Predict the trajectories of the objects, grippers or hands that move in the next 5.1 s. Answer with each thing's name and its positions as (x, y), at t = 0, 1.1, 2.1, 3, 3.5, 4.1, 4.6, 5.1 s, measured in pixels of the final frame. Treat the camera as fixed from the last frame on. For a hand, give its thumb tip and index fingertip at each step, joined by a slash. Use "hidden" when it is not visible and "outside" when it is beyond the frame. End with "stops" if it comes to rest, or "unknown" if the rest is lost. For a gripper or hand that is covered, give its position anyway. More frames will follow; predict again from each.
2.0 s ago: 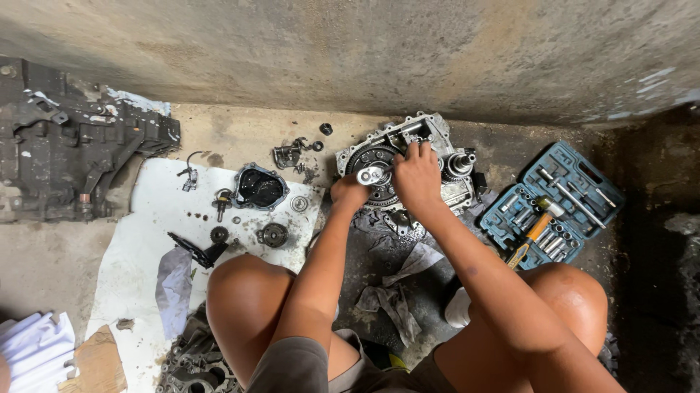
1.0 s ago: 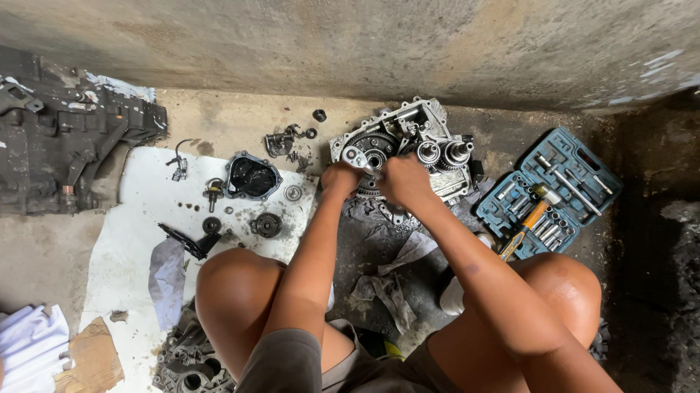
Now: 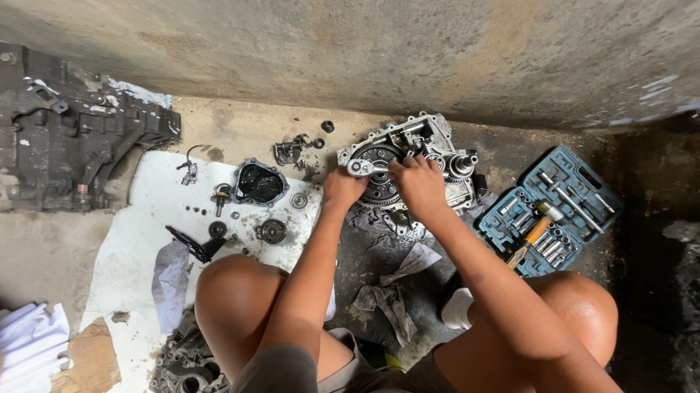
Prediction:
chrome ratchet wrench with socket extension: (387, 167) (373, 189) (395, 179) (450, 174) (554, 193) (474, 195) (468, 218) (473, 227)
left hand: (372, 171)/(359, 174) (366, 169)/(363, 172) (371, 176)/(369, 181) (353, 185)/(352, 171) (362, 187)/(363, 176) (367, 188)/(357, 174) (384, 262)/(381, 262) (379, 255)/(382, 252)
right hand: (392, 177)/(393, 168) (379, 221)/(383, 205) (398, 190)/(402, 186) (443, 183)/(453, 169) (545, 202)/(559, 189) (468, 202)/(472, 188) (464, 226)/(471, 211) (473, 237)/(479, 221)

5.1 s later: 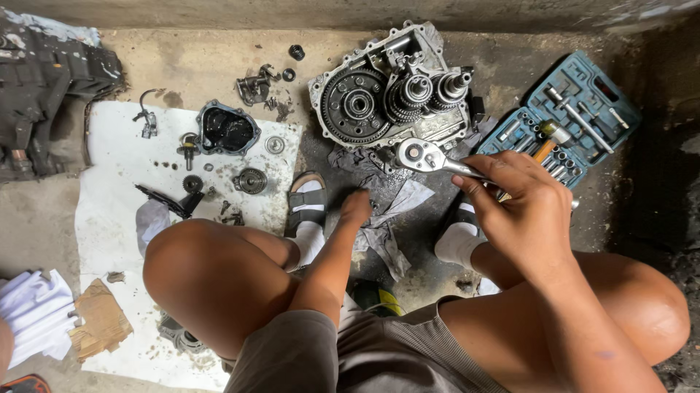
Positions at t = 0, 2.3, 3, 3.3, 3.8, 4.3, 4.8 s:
chrome ratchet wrench with socket extension: (459, 168) (408, 72) (365, 104) (355, 118) (312, 137) (310, 141) (316, 133)
left hand: (368, 196)/(371, 193) (385, 28)/(376, 72) (382, 75)/(356, 82) (372, 86)/(355, 89) (355, 77)/(336, 91) (383, 102)/(362, 82) (352, 73)/(326, 82)
right hand: (460, 181)/(467, 161) (517, 136)/(591, 66) (365, 104)/(361, 122) (355, 121)/(344, 127) (306, 159)/(299, 155) (284, 148)/(274, 140) (308, 162)/(305, 162)

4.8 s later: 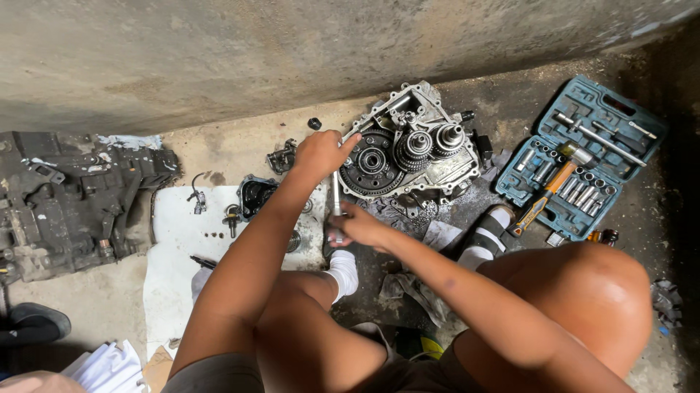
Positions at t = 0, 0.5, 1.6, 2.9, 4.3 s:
chrome ratchet wrench with socket extension: (336, 192) (351, 189) (381, 159) (373, 152) (361, 179)
left hand: (360, 137)/(340, 147) (356, 142)/(351, 151) (356, 138)/(356, 153) (344, 133)/(352, 146) (347, 156)/(346, 153)
right hand: (332, 218)/(330, 218) (347, 218)/(344, 211) (391, 165)/(394, 165) (378, 158)/(380, 155) (352, 188)/(360, 178)

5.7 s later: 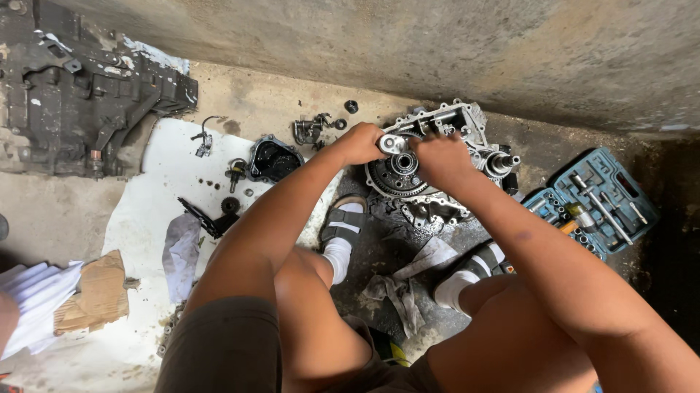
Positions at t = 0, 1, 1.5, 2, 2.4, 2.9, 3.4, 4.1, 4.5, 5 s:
chrome ratchet wrench with socket extension: (416, 143) (405, 176) (414, 144) (419, 132) (399, 169) (394, 183) (405, 175) (390, 179) (419, 126) (413, 144)
right hand: (432, 162)/(417, 145) (391, 177)/(394, 168) (425, 157)/(418, 141) (424, 145)/(415, 134) (403, 179)/(402, 168) (383, 187)/(387, 185) (398, 180)/(405, 174) (385, 181)/(392, 175) (420, 140)/(412, 126) (415, 164)/(414, 146)

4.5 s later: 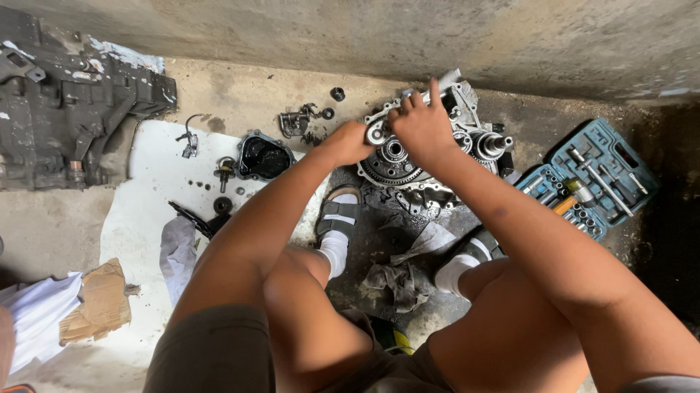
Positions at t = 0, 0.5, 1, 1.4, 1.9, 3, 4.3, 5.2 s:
chrome ratchet wrench with socket extension: (407, 111) (402, 130) (386, 155) (399, 122) (399, 118) (377, 181) (389, 162) (407, 136)
left hand: (373, 147)/(375, 138) (373, 139)/(375, 133) (370, 139)/(370, 133) (374, 149)/(372, 146) (374, 145)/(371, 141) (381, 150)/(379, 137) (391, 137)/(386, 136) (388, 140)/(382, 139)
right hand: (408, 126)/(400, 111) (405, 151)/(403, 132) (379, 167)/(384, 153) (403, 147)/(399, 131) (404, 141)/(395, 124) (366, 168)/(372, 159) (378, 160)/(384, 124) (396, 150)/(383, 115)

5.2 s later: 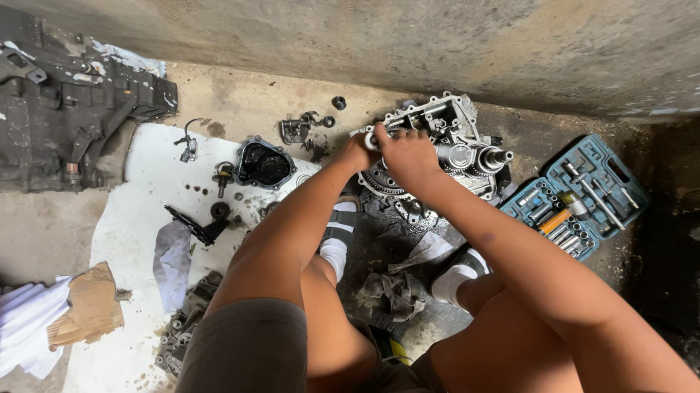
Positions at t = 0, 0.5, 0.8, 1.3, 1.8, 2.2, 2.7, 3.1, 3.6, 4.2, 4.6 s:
chrome ratchet wrench with socket extension: (409, 147) (415, 135) (440, 128) (601, 185) (659, 147) (667, 154) (649, 153) (573, 171) (469, 240) (391, 177) (341, 144)
left hand: (389, 150)/(383, 148) (387, 158)/(383, 151) (352, 165)/(352, 156) (365, 162)/(370, 152) (364, 161)/(356, 157) (388, 246)/(382, 240) (388, 224)/(384, 223) (399, 224)/(385, 201) (350, 167)/(346, 152) (352, 170)/(356, 175) (340, 150)/(324, 160)
right hand: (397, 161)/(385, 125) (403, 162)/(385, 133) (425, 132)/(410, 101) (569, 177)/(583, 144) (631, 153)/(661, 120) (648, 168)/(661, 164) (625, 172)/(653, 149) (552, 172)/(563, 149) (470, 231)/(470, 205) (399, 145)/(397, 138) (355, 130)/(368, 124)

